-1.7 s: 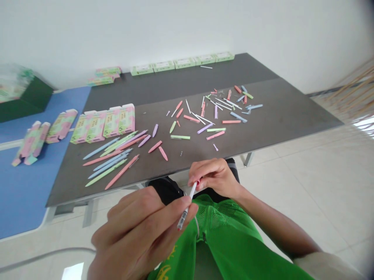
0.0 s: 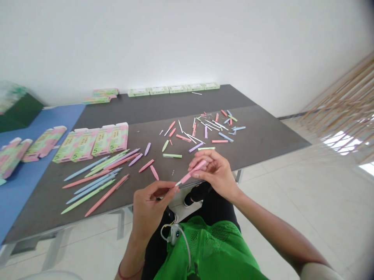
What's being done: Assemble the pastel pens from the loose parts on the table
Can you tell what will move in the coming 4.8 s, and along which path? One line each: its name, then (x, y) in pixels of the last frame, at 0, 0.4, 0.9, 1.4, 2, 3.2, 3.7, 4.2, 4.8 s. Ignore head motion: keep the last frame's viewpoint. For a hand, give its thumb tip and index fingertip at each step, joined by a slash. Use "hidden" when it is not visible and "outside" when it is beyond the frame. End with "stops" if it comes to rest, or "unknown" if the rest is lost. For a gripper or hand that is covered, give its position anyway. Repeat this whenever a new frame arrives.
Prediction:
white ink refill: (179, 183) (186, 183) (189, 184) (192, 178) (181, 164) (185, 162) hidden hidden (181, 160)
pink pen barrel with clip: (193, 171) (193, 167) (195, 166) (200, 155) (198, 143) (224, 147) stops
small pink click plunger: hidden hidden hidden hidden (193, 175) (193, 175) hidden hidden (201, 167)
small clear plastic sleeve: hidden hidden hidden hidden (186, 164) (186, 164) (195, 160) (193, 156) (184, 174)
left hand: (178, 189)/(176, 188) (189, 191)/(185, 191) (194, 190)/(188, 191) (197, 187)/(191, 189) (180, 169)/(181, 170) (180, 167)/(184, 164) (191, 162)/(194, 160) (190, 157)/(191, 158) (183, 174)/(182, 179)
right hand: (191, 175)/(196, 157) (191, 169)/(196, 151) (193, 166)/(201, 152) (197, 153)/(203, 142) (195, 138)/(203, 134) (221, 147)/(218, 147) (196, 183)/(190, 181) (204, 183)/(193, 183) (202, 166)/(198, 166)

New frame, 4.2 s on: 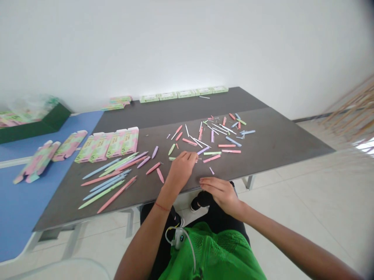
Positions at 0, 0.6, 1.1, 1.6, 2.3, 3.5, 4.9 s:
small clear plastic sleeve: (199, 159) (189, 177) (175, 172) stops
left hand: (195, 161)/(197, 162) (188, 178)/(187, 182) (148, 180)/(152, 176) (150, 179)/(155, 181) (151, 180)/(153, 181) (151, 180)/(154, 182) (153, 182)/(159, 185)
right hand: (209, 188)/(197, 188) (206, 170)/(203, 171) (199, 173)/(193, 174) (209, 164)/(206, 163) (227, 163)/(242, 173) (225, 163)/(240, 172) unknown

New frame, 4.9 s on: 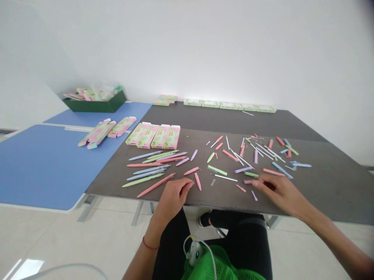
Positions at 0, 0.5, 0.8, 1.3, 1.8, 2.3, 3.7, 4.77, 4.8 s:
purple tapered pen grip: (194, 155) (194, 155) (194, 155) (193, 154) (196, 161) (205, 180) (221, 198) (218, 200) (218, 202)
pink pen barrel with clip: (250, 182) (250, 182) (250, 182) (250, 182) (250, 182) (250, 182) (250, 182) (258, 163) (257, 162)
left hand: (191, 184)/(195, 189) (190, 183)/(194, 188) (190, 184)/(194, 187) (190, 183)/(193, 187) (187, 180)/(187, 175) (200, 184)/(202, 183) (221, 203)/(221, 200) (218, 205)/(217, 204) (218, 206)/(217, 205)

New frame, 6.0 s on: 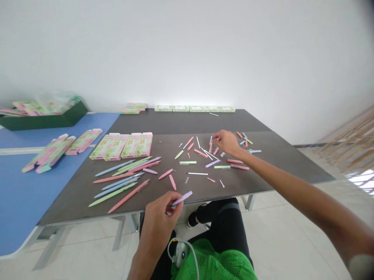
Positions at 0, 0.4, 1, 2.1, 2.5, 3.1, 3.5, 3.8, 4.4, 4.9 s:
white ink refill: (198, 173) (198, 173) (195, 173) (229, 173) (233, 174) (231, 173) (223, 177) (223, 177) (219, 180) (216, 183)
purple tapered pen grip: (182, 198) (175, 197) (156, 191) (162, 191) stops
small metal spring: hidden hidden hidden hidden hidden (191, 164) (209, 176) (209, 177) (208, 181) (203, 183)
left hand: (181, 202)/(184, 203) (177, 201)/(183, 199) (153, 193)/(157, 189) (174, 169)/(173, 172) (173, 168)/(173, 169) (186, 166)/(187, 168) (203, 180)/(206, 181) (203, 181)/(206, 181) (207, 183)/(209, 184) (204, 189)/(203, 180)
right hand: (215, 140)/(213, 140) (201, 159)/(198, 159) (194, 173)/(195, 174) (228, 173)/(227, 175) (230, 174)/(229, 176) (229, 173)/(228, 176) (225, 178)/(222, 179) (225, 179)/(222, 180) (220, 182)/(215, 184) (217, 183)/(214, 186)

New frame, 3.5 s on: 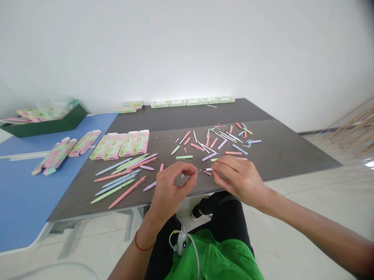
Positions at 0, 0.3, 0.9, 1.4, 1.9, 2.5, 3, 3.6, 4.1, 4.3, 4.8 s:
white ink refill: (214, 170) (214, 170) (210, 174) (207, 176) (205, 177) (200, 184) stops
purple tapered pen grip: (151, 186) (151, 186) (151, 186) (151, 186) (153, 184) (160, 190) (157, 189) stops
small metal spring: (199, 170) (198, 171) (198, 175) (194, 177) (190, 179) (189, 187) stops
left hand: (193, 175)/(196, 175) (194, 175)/(196, 175) (198, 177)/(200, 178) (196, 183)/(194, 174) (151, 185)/(154, 182) (155, 190)/(162, 185) (176, 203)/(180, 199) (188, 197)/(189, 204) (189, 198)/(188, 206) stops
right hand: (216, 171)/(213, 173) (216, 172)/(213, 173) (211, 175)/(206, 178) (208, 176)/(205, 180) (205, 177)/(201, 180) (201, 184)/(195, 187) (221, 173)/(218, 170) (248, 165)/(260, 180) stops

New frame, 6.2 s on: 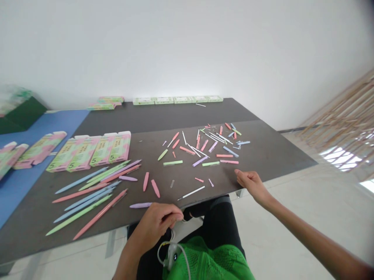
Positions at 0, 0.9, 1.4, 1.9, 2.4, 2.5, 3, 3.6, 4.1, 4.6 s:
small purple click plunger: (211, 183) (211, 183) (211, 183) (211, 183) (211, 183) (211, 183) hidden hidden (192, 211) (167, 209)
left hand: (182, 214)/(181, 224) (184, 217)/(187, 225) (184, 217)/(185, 225) (183, 216)/(184, 225) (184, 215)/(184, 224) (183, 214)/(184, 224) (183, 214)/(184, 224) (182, 215)/(183, 223) (190, 222)/(195, 214) (163, 220)/(167, 218)
right hand: (235, 170)/(250, 183) (235, 171)/(249, 183) (232, 170)/(247, 183) (200, 178)/(200, 182) (198, 180)/(197, 181) (197, 181)/(197, 180) (198, 178)/(194, 178) (214, 187)/(215, 188) (192, 219)/(190, 222) (175, 184)/(172, 184)

